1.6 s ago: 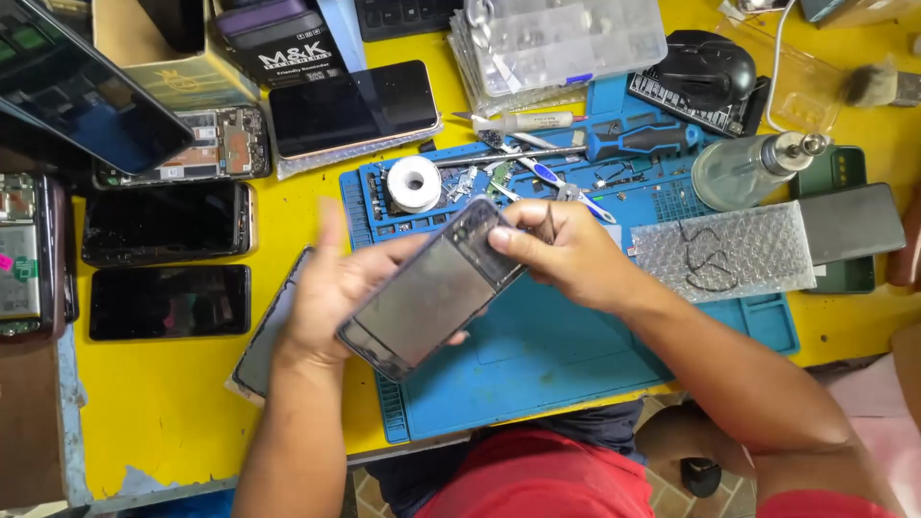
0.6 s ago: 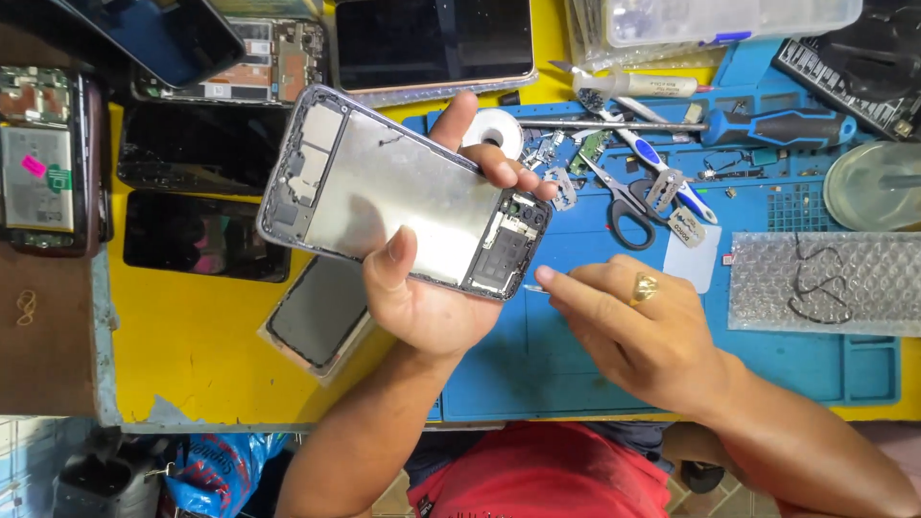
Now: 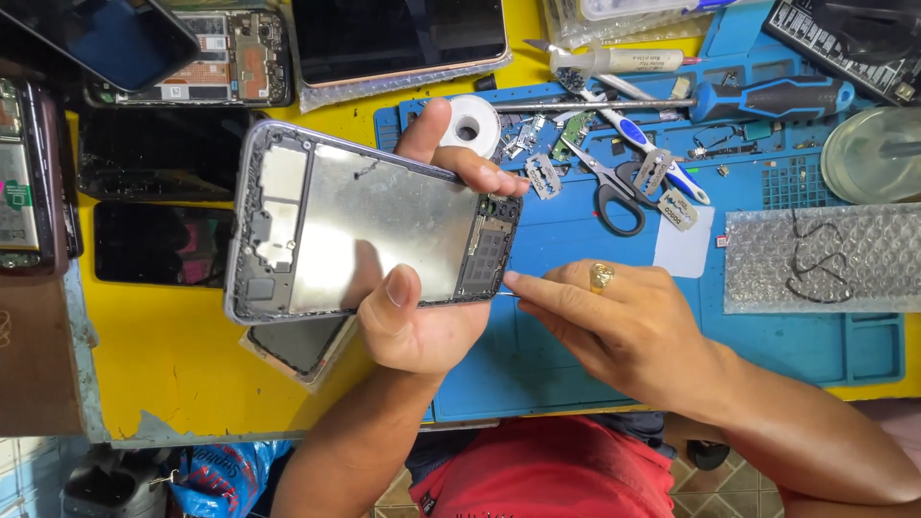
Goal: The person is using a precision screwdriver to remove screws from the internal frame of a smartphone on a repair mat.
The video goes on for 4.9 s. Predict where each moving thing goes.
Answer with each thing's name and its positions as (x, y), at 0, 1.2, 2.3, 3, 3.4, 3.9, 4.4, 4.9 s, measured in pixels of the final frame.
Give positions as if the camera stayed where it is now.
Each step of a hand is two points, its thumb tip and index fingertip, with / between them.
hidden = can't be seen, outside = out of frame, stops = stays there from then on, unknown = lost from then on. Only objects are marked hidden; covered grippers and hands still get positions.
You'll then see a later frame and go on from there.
smartphone with back cover removed: (374, 223) (366, 225) (354, 222) (366, 228) (371, 224) (380, 219) stops
thin metal precision tool: (515, 295) (509, 295) (522, 301) (513, 296) (528, 300) (531, 298) (533, 302) (526, 298)
left hand: (405, 270)/(438, 113) (360, 262)/(421, 132) (343, 250)/(404, 135) (355, 256)/(419, 139) (355, 252)/(428, 141) (361, 246)/(441, 134) (363, 250)/(449, 131) (354, 243)/(446, 120)
right hand: (534, 309)/(511, 277) (517, 314)/(510, 290) (503, 320)/(521, 297) (517, 306)/(513, 287) (512, 317)/(521, 301) (515, 316)/(523, 307) (515, 323)/(541, 307) (517, 312)/(520, 303)

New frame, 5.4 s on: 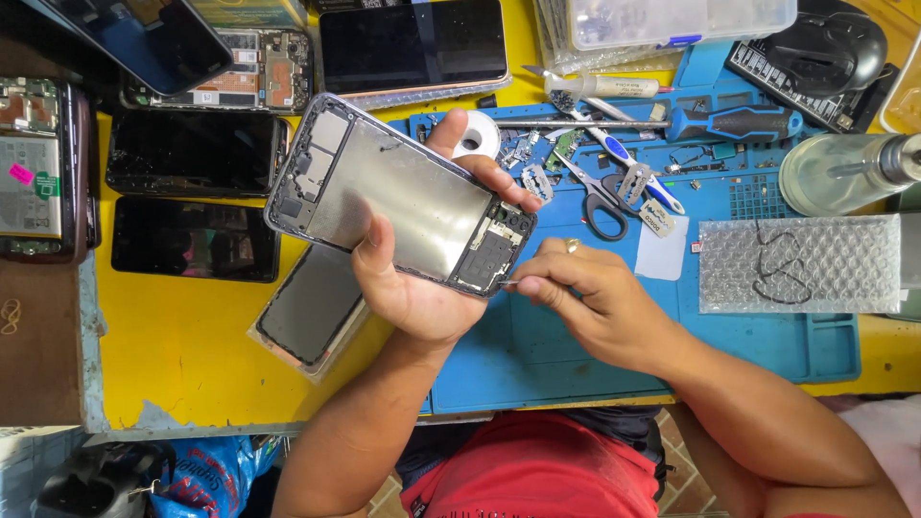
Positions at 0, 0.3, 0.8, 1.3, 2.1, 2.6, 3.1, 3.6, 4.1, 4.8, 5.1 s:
smartphone with back cover removed: (400, 197) (400, 195) (404, 194) (408, 196) (392, 210) (385, 241) (412, 225) (504, 176) (554, 257) (515, 250) (508, 250)
thin metal precision tool: (515, 283) (519, 287) (513, 285) (519, 281) (510, 291) (511, 292) (542, 252) (617, 200) (643, 183) (612, 200) (621, 209)
left hand: (378, 220)/(462, 121) (377, 212)/(462, 118) (381, 213)/(468, 121) (380, 212)/(474, 123) (386, 241)/(445, 141) (401, 253)/(413, 156) (468, 232)/(406, 108) (391, 240)/(469, 129) (485, 205)/(607, 223) (469, 198)/(578, 209) (463, 208)/(558, 228)
right hand: (528, 283)/(509, 288) (516, 301)/(511, 289) (529, 284)/(507, 295) (532, 278)/(522, 295) (523, 293)/(504, 288) (528, 296)/(504, 288) (549, 260)/(537, 257) (620, 210)/(614, 201) (646, 186)/(642, 172) (624, 202)/(616, 193) (612, 212)/(615, 196)

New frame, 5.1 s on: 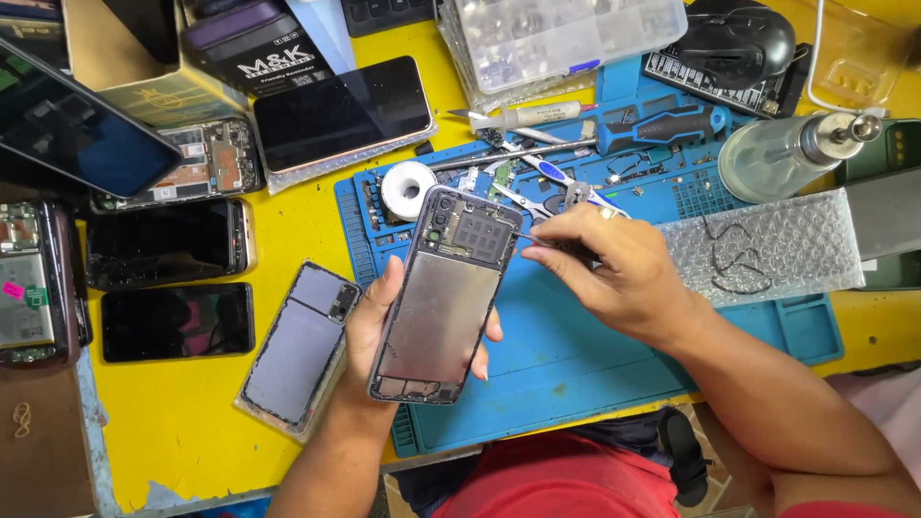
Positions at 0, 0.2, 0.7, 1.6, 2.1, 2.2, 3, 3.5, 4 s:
thin metal precision tool: (541, 242) (530, 237) (527, 243) (524, 248) (524, 250) stops
right hand: (535, 245)/(532, 231) (545, 238)/(529, 235) (542, 239)/(526, 238) (536, 241)/(521, 246) (535, 245)/(521, 247) (537, 247)/(518, 252) (534, 249)/(518, 253) (538, 250)/(517, 263) (525, 260)/(512, 249)

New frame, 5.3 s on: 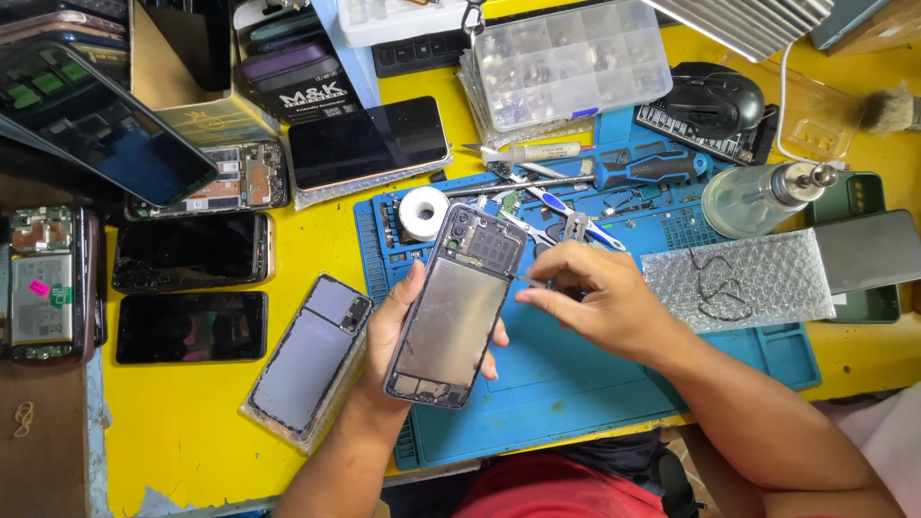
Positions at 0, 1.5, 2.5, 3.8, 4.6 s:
thin metal precision tool: (538, 283) (544, 259) (522, 281) (532, 287) (516, 287)
right hand: (528, 295)/(530, 279) (545, 262)/(539, 251) (528, 282)/(520, 276) (525, 295)/(523, 277) (528, 279)/(509, 287)

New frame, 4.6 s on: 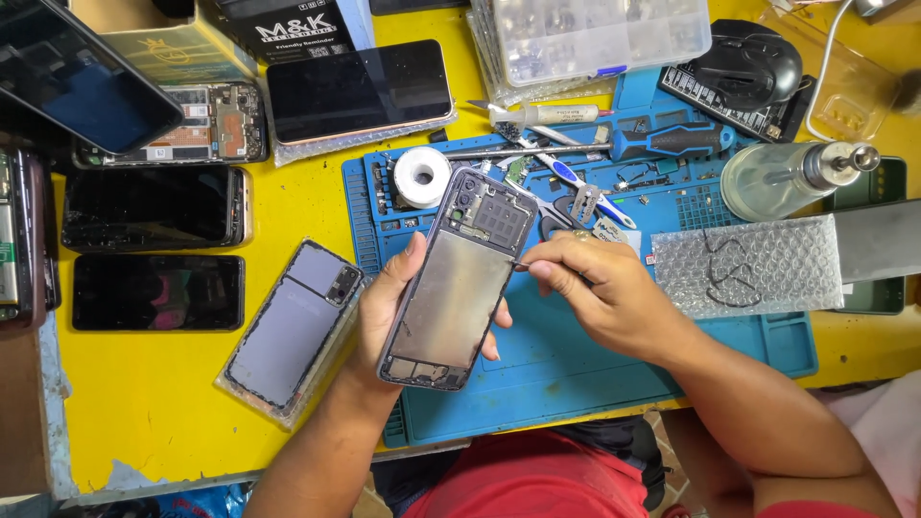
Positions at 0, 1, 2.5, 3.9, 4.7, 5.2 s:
thin metal precision tool: (524, 268) (624, 262) (514, 274) (593, 204) (507, 287) (512, 283)
right hand: (538, 259)/(516, 267) (642, 161)/(614, 172) (524, 271)/(509, 273) (605, 198)/(578, 200) (524, 280)/(507, 283) (526, 282)/(508, 285)

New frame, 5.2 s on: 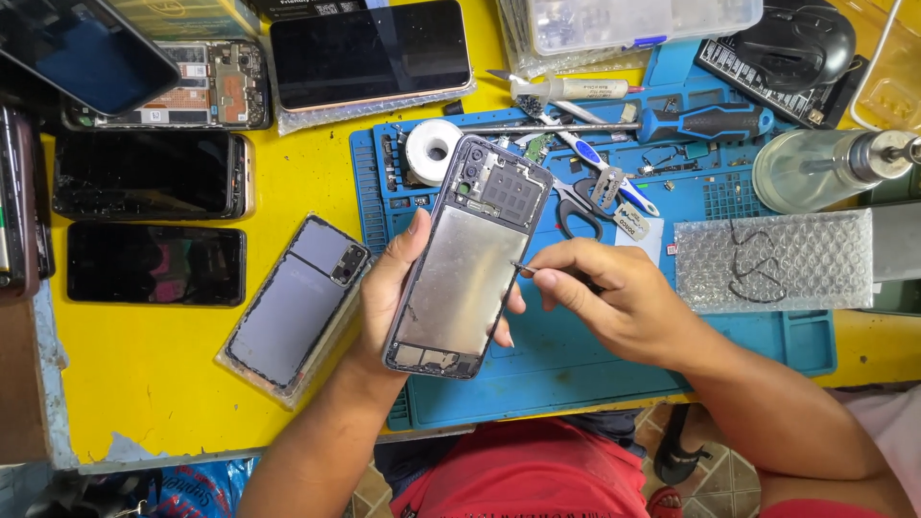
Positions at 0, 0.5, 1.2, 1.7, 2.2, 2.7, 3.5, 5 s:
thin metal precision tool: (531, 272) (665, 209) (521, 273) (525, 280) (531, 271) (515, 280) (515, 280) (523, 280)
left hand: (429, 217)/(504, 239) (416, 216)/(511, 242) (411, 209)/(501, 219) (426, 204)/(481, 208) (428, 204)/(487, 219) (432, 209)/(486, 226) (423, 204)/(480, 212) (418, 215)/(507, 234)
right hand: (546, 272)/(526, 273) (680, 157)/(672, 155) (538, 282)/(528, 263) (533, 292)/(518, 277) (547, 281)/(530, 269) (530, 284)/(508, 281) (530, 280)/(513, 280) (529, 288)/(531, 272)

